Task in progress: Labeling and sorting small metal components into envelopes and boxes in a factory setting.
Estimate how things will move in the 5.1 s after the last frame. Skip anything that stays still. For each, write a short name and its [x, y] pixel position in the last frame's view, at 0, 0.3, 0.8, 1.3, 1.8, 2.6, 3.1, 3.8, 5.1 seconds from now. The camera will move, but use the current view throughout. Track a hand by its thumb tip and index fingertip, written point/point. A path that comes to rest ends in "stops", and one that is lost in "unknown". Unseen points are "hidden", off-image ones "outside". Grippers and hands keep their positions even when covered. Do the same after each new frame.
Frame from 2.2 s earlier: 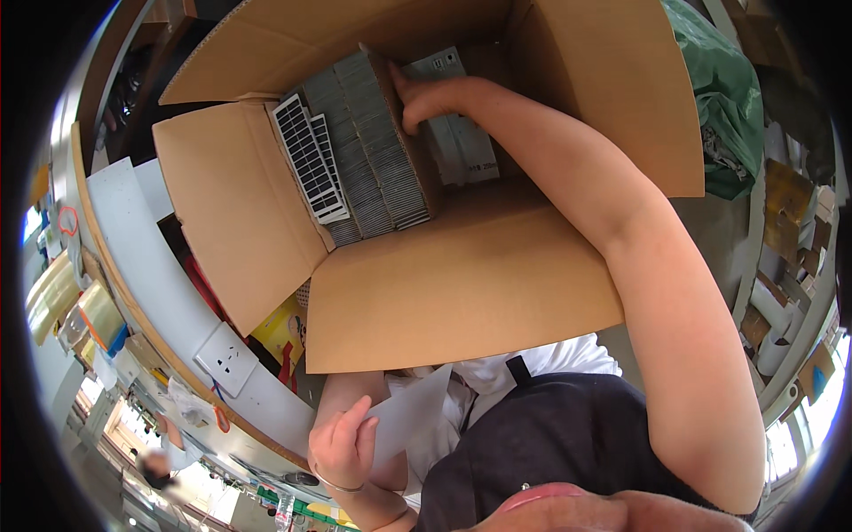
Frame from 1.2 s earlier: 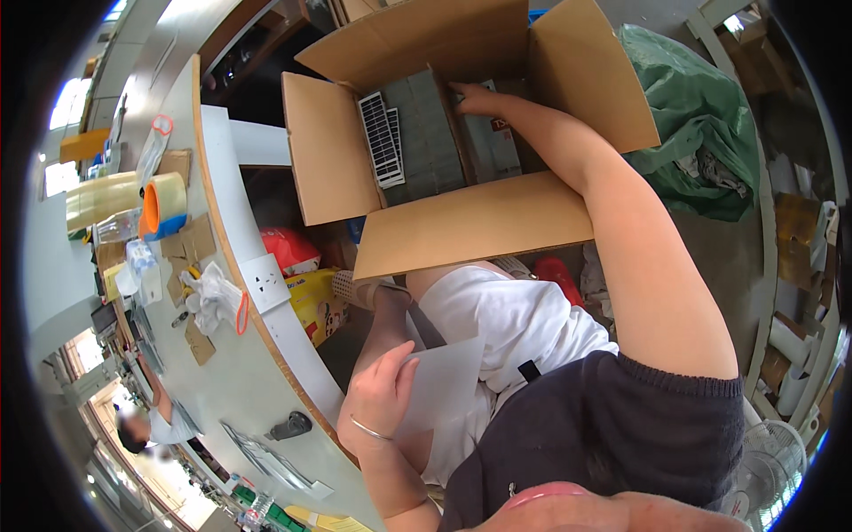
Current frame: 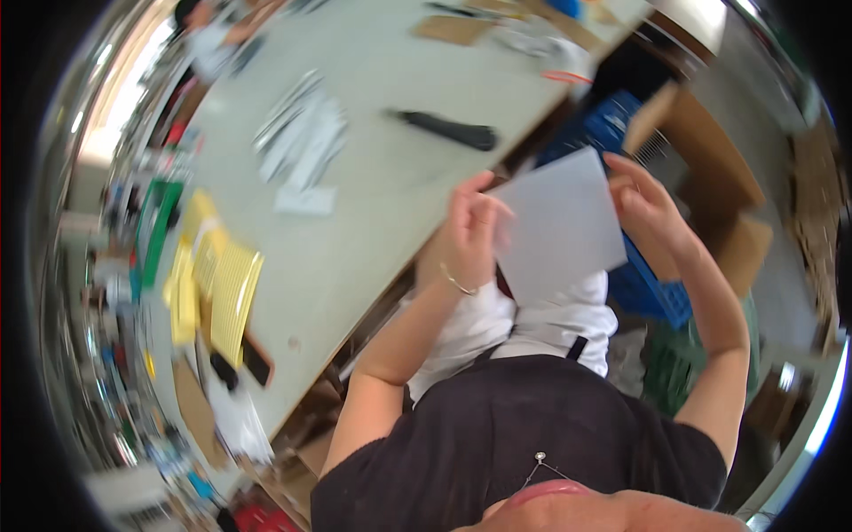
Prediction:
translucent plastic sheet: [559, 226] [472, 272] [307, 315] [226, 387] [235, 422] stops
black utility knife: [446, 129] [446, 129] [434, 121] [454, 62] [453, 61] [459, 59] [459, 60] [459, 60] [483, 47]
left hand: [490, 203]/[487, 177] [396, 282]/[391, 258] [273, 371]/[266, 361] [237, 431]/[236, 425] [246, 459]/[246, 454] [255, 442]/[257, 449] [252, 444]/[245, 466] [280, 304]/[255, 295] [341, 373]/[306, 349]
right hand: [624, 197]/[608, 159] [508, 250]/[484, 228] [455, 131]/[427, 107] [481, 69]/[458, 55] [482, 68]/[461, 55] [486, 69]/[469, 54] [486, 69]/[469, 55] [487, 70]/[470, 56] [504, 54]/[490, 42]

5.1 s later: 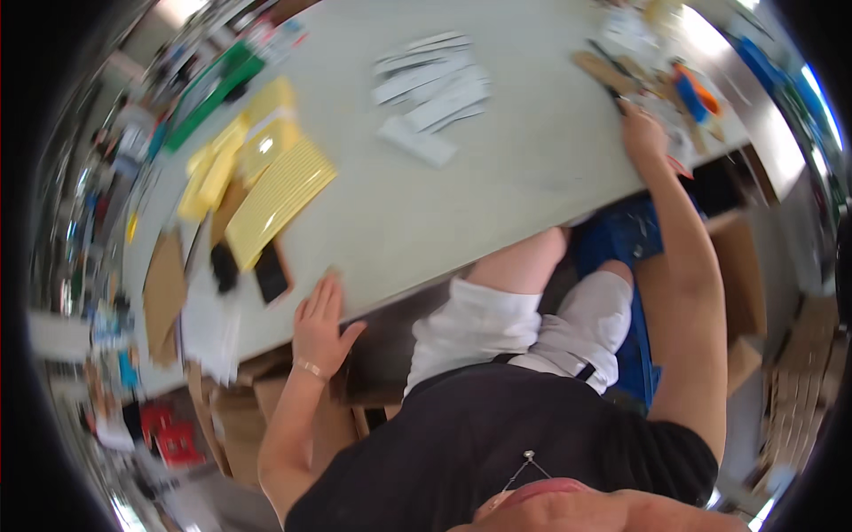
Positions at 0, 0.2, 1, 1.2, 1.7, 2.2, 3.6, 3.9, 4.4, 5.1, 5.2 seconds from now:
black utility knife: [620, 104] [630, 99] [644, 118] stops
white work glove with orange cuff: [672, 136] [672, 136] [680, 91] [596, 47] [499, 38] [550, 173] [593, 98] stops
pile of white rectangular strips: [431, 90] [431, 90] [431, 90] [431, 90] [431, 90] [431, 90] [433, 96] [445, 95] [449, 99] [478, 141] [477, 140]
left hand: [361, 325]/[335, 285] [361, 297]/[342, 266] [460, 179]/[445, 132] [461, 180]/[447, 137] unknown
right hand: [631, 118]/[624, 102] [637, 118]/[631, 103] [693, 104]/[694, 86] [620, 58]/[610, 42] [521, 54]/[514, 42] [589, 196]/[570, 178] [463, 82]/[460, 72] [438, 43]/[442, 41] [408, 52]/[426, 41] [420, 90]/[432, 70] [423, 94]/[432, 74]

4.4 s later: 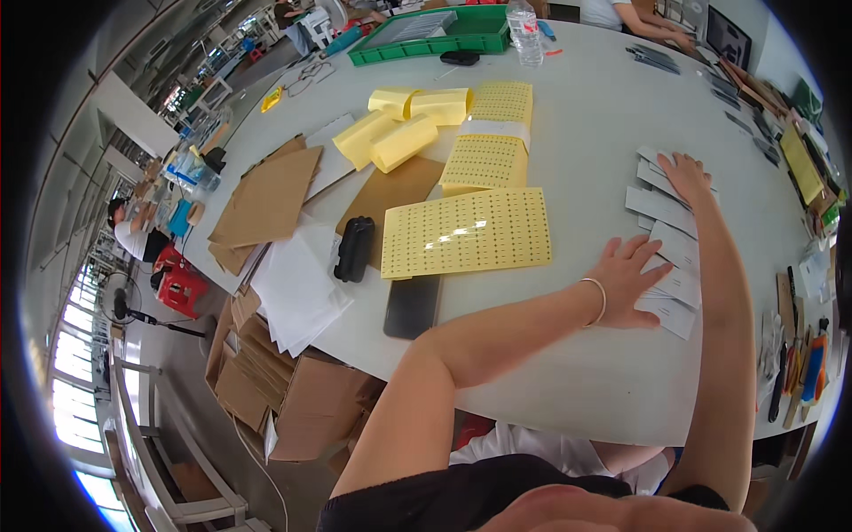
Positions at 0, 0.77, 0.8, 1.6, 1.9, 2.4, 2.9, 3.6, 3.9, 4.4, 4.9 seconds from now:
pile of white rectangular strips: [668, 239] [665, 300] [665, 300] [665, 303] [663, 306] [662, 300] [656, 309] [659, 309] [660, 291] [665, 285] [673, 267]
left hand: [651, 320]/[666, 263] [658, 258]/[637, 211] [659, 260]/[640, 213] [673, 296]/[663, 234] [672, 305]/[670, 242] [659, 269]/[632, 216] [654, 278]/[634, 220] [651, 343]/[659, 257] [620, 415]/[674, 357] [629, 407]/[675, 358] [633, 379]/[675, 339]
right hand: [660, 159]/[675, 157] [655, 215]/[671, 197] [655, 221]/[669, 201] [710, 227]/[710, 215] [704, 234]/[702, 215] [712, 278]/[711, 254] [712, 276]/[714, 253] [724, 268]/[719, 247] [718, 236]/[721, 228] [729, 244]/[720, 232] [723, 244]/[711, 233]

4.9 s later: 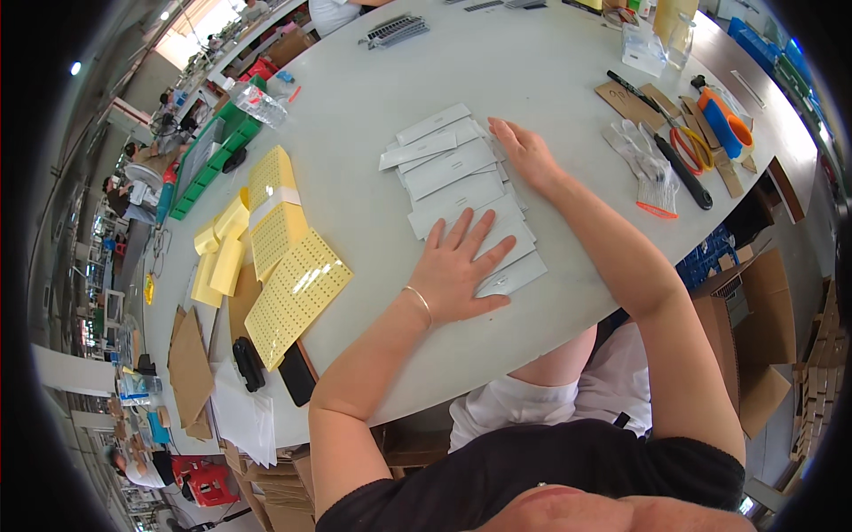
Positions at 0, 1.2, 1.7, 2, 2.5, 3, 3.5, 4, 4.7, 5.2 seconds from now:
yellow sticker sheet: [297, 297] [297, 297] [297, 297] [297, 297] [297, 297] [297, 297] [297, 297] [297, 297] [293, 279] [282, 303]
pile of white rectangular strips: [459, 186] [462, 208] stops
left hand: [503, 300]/[511, 239] [467, 392]/[492, 352] [461, 376]/[489, 342] [462, 373]/[490, 340] unknown
right hand: [498, 123]/[492, 121] [487, 119]/[481, 120] [485, 116]/[479, 116] [487, 114]/[482, 115] [495, 110]/[486, 113] [505, 105]/[491, 109] stops

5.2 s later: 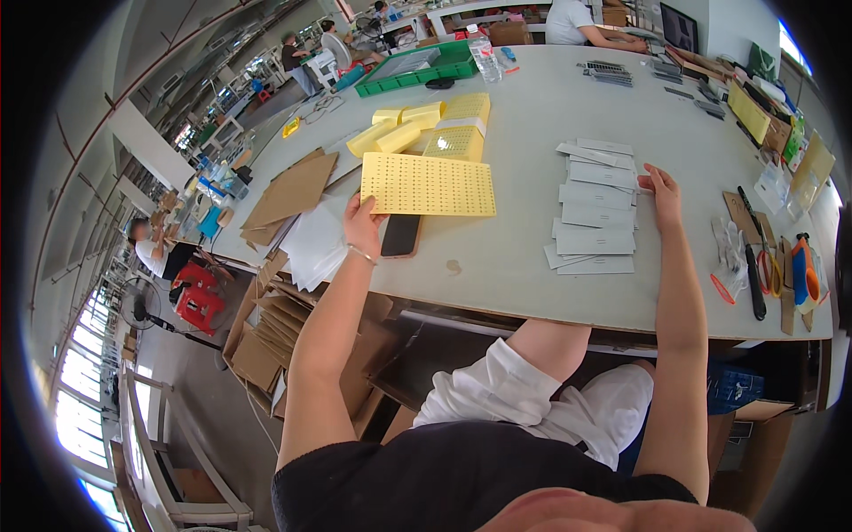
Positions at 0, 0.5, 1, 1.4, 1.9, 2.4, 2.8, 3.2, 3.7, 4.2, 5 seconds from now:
yellow sticker sheet: [427, 186] [472, 237] [562, 362] [591, 320] [599, 326] [602, 326] [595, 319] [594, 321] [588, 331] [587, 349] [594, 355]
white rectangular strip: hidden hidden hidden hidden hidden hidden hidden hidden [590, 233] [582, 243] [627, 221]
left hand: [371, 199]/[369, 191] [419, 215]/[447, 203] [538, 267]/[550, 271] [573, 261]/[576, 268] [587, 269]/[590, 273] [583, 272]/[593, 273] [583, 260]/[582, 266] [582, 258]/[580, 262] [583, 266]/[579, 272] [584, 283]/[580, 287] [592, 284]/[591, 285]

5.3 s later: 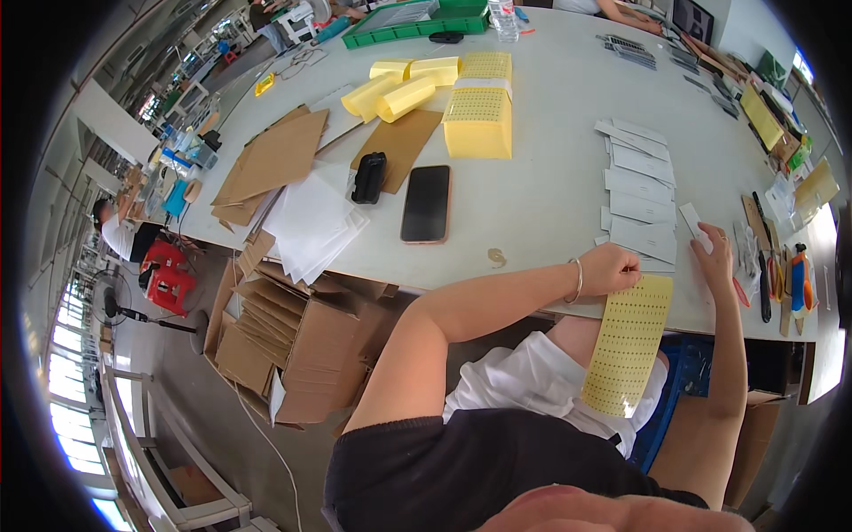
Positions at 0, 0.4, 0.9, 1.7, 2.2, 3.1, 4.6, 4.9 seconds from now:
yellow sticker sheet: [627, 343] [625, 336] [623, 334] [624, 333] [628, 330] [625, 331] [592, 363] [613, 352]
white rectangular strip: hidden hidden [641, 234] [635, 234] [700, 229] [706, 245] stops
white rectangular strip: hidden hidden hidden hidden [645, 239] [632, 240] [709, 243] [709, 243]
left hand: [636, 279]/[630, 279] [635, 270]/[628, 271] [630, 272]/[621, 276] [630, 280]/[624, 282] [630, 277]/[624, 283] [630, 278]/[622, 286] [595, 299]/[589, 303] [596, 313]/[592, 312]
right hand: [697, 244]/[702, 224] [649, 278]/[648, 266] [646, 274]/[648, 270] [649, 252]/[648, 216] [698, 248]/[709, 231] [650, 242]/[649, 235] [637, 272]/[638, 261] [653, 282]/[653, 269]

